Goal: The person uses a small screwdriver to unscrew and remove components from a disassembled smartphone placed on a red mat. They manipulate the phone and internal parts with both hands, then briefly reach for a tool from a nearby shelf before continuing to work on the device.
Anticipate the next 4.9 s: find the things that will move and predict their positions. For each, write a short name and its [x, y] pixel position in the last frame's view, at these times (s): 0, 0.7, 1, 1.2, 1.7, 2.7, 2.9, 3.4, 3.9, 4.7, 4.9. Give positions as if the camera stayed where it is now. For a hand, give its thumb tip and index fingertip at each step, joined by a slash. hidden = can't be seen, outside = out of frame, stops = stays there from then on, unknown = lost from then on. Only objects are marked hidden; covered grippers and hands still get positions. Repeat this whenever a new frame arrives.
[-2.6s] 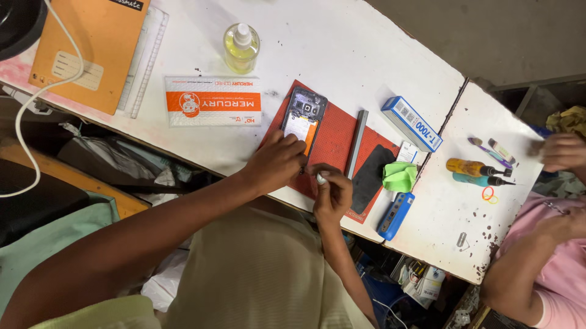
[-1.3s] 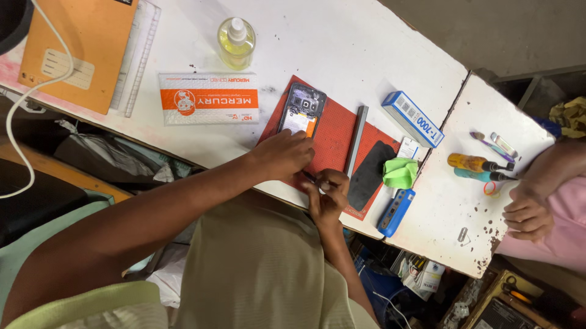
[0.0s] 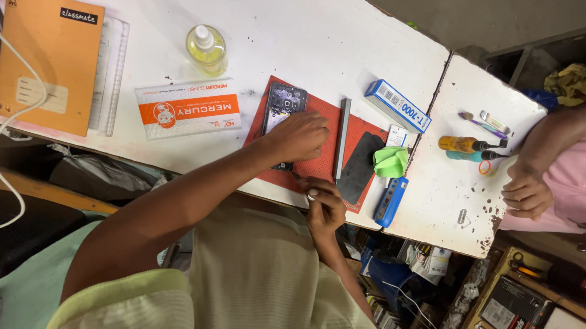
small black precision screwdriver with silver cap: [307, 190] [307, 178] [306, 174] [306, 174] [345, 184] [359, 209] [360, 210] [346, 201] [299, 170] [288, 169] [291, 178]
left hand: [314, 144]/[313, 141] [298, 134]/[298, 128] [285, 173]/[286, 164] [290, 172]/[289, 164] [290, 167]/[287, 166] [299, 171]/[298, 163] [312, 157]/[312, 153] [279, 157]/[280, 147] [264, 174]/[266, 163] [259, 170]/[261, 155] [261, 173]/[264, 159]
right hand: [310, 194]/[314, 191] [307, 183]/[313, 180] [305, 180]/[322, 178] [304, 183]/[322, 176] [350, 190]/[364, 189] [367, 214]/[379, 213] [369, 215]/[380, 215] [349, 204]/[366, 207] [308, 174]/[320, 173] [287, 173]/[296, 168] [290, 177]/[299, 180]

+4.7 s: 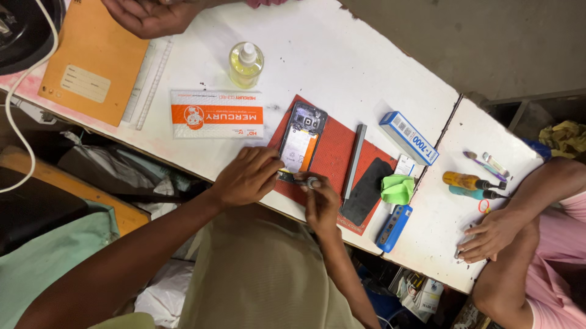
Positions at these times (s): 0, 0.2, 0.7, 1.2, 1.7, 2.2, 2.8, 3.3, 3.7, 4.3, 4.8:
small black precision screwdriver with silver cap: [304, 181] [306, 190] [306, 191] [309, 192] [313, 191] [365, 209] [356, 203] [306, 183] [301, 183] stops
left hand: [275, 178]/[280, 164] [277, 182]/[282, 169] [289, 184]/[291, 180] [290, 182]/[290, 181] [291, 183]/[292, 181] [297, 189]/[296, 179] [301, 160]/[301, 158] [277, 184]/[281, 167] [274, 185]/[279, 168] [275, 185]/[279, 168] [285, 183]/[285, 177]
right hand: [302, 185]/[312, 181] [305, 189]/[314, 192] [311, 192]/[316, 191] [310, 195]/[315, 190] [314, 192]/[321, 189] [373, 215]/[388, 216] [364, 209]/[378, 211] [315, 188]/[326, 186] [294, 188]/[315, 186] [294, 186]/[303, 183] [304, 186]/[305, 183]

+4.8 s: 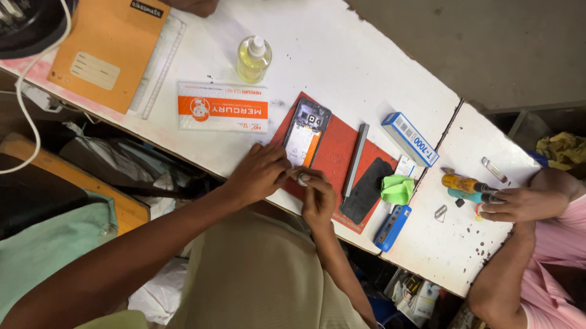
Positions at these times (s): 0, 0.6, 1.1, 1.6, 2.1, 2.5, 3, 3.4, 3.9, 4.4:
small black precision screwdriver with silver cap: [299, 177] [303, 180] [306, 180] [362, 188] [369, 196] [373, 197] [380, 198] [376, 200] [315, 173] [313, 171]
left hand: [284, 177]/[285, 172] [286, 175]/[287, 170] [285, 174]/[286, 170] [286, 179]/[285, 169] [283, 173]/[283, 169] [285, 174]/[283, 163] [325, 164]/[326, 160] [324, 153]/[324, 149] [274, 163]/[280, 149] [272, 160]/[278, 141]
right hand: [303, 181]/[304, 177] [296, 188]/[313, 182] [307, 180]/[317, 178] [370, 192]/[386, 193] [377, 201]/[392, 201] [382, 202]/[397, 203] [390, 204]/[406, 205] [383, 204]/[400, 207] [319, 177]/[328, 174] [316, 176]/[325, 172]

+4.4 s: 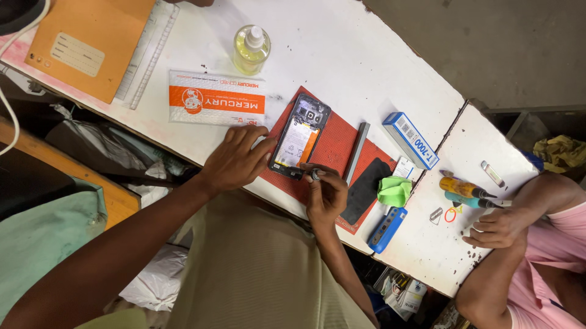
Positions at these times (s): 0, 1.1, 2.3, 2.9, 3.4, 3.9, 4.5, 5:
small black precision screwdriver with silver cap: [307, 172] [290, 171] [296, 171] [368, 196] [360, 198] [295, 171] [294, 168] [278, 170]
left hand: [265, 159]/[272, 139] [265, 160]/[272, 139] [279, 170]/[280, 160] [293, 175]/[292, 166] [311, 159]/[311, 158] [272, 183]/[277, 152] [274, 179]/[276, 152] [271, 178]/[274, 156]
right hand: [310, 177]/[320, 174] [280, 184]/[298, 177] [288, 186]/[303, 176] [376, 199]/[391, 202] [369, 204]/[384, 206] [303, 176]/[312, 173] [302, 174]/[311, 169] [282, 175]/[284, 171]

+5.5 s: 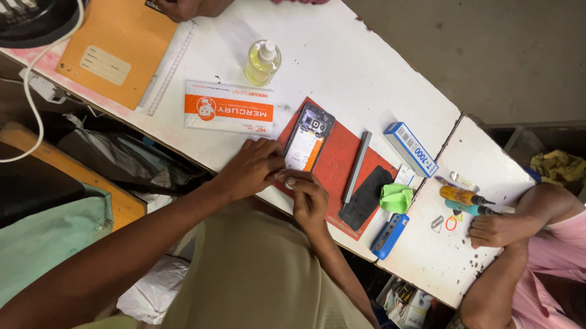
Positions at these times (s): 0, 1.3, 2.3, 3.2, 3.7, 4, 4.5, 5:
small black precision screwdriver with silver cap: [286, 180] [340, 180] [363, 198] [371, 191] [382, 188] [363, 120] [347, 106] [346, 106]
left hand: [278, 179]/[279, 169] [276, 172]/[273, 170] [277, 179]/[274, 167] [299, 180]/[296, 167] [330, 154]/[331, 155] [312, 118]/[312, 116] [311, 116]/[312, 118] [313, 121]/[314, 112]
right hand: [290, 182]/[292, 181] [348, 185]/[360, 186] [373, 204]/[385, 204] [381, 197]/[393, 196] [391, 193]/[404, 193] [371, 125]/[384, 120] [354, 108]/[364, 101] [349, 110]/[362, 103]

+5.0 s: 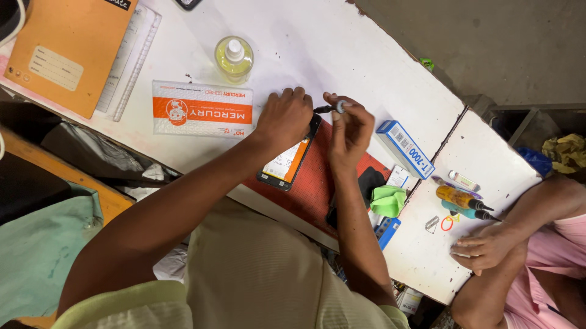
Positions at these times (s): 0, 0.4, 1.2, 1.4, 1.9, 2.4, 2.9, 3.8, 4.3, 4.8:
small black precision screwdriver with silver cap: [331, 108] [326, 109] [328, 105] [331, 107] [328, 104] [343, 107] [338, 108] [331, 111] [332, 106] [323, 108]
left hand: [299, 120]/[300, 110] [303, 121]/[302, 106] [320, 168]/[319, 164] [322, 168]/[319, 164] [301, 126]/[302, 121] [300, 109]/[305, 108] stops
right hand: [334, 112]/[347, 106] [320, 114]/[336, 106] [319, 111]/[340, 110] [331, 108]/[345, 109] [315, 107]/[337, 100] [331, 110]/[361, 104] [326, 112]/[354, 106] [318, 111]/[344, 108] [320, 110]/[347, 104] [315, 112]/[332, 107]

